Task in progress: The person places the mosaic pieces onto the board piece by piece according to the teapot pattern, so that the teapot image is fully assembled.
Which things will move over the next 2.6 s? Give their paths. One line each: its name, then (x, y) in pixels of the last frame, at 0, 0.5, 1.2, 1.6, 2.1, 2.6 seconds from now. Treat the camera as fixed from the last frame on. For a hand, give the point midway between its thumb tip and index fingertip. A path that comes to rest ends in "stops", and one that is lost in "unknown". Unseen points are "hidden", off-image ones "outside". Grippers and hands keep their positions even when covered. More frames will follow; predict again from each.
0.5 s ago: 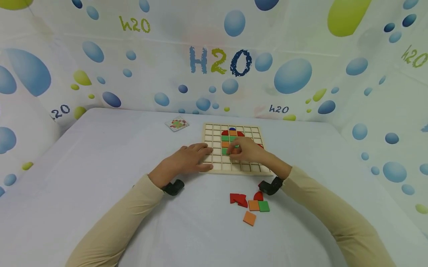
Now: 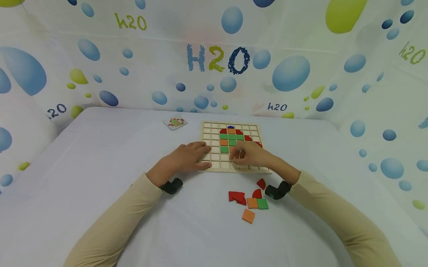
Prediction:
right hand: (227, 161) (230, 169) (230, 184) (235, 188) (245, 203) (245, 205)

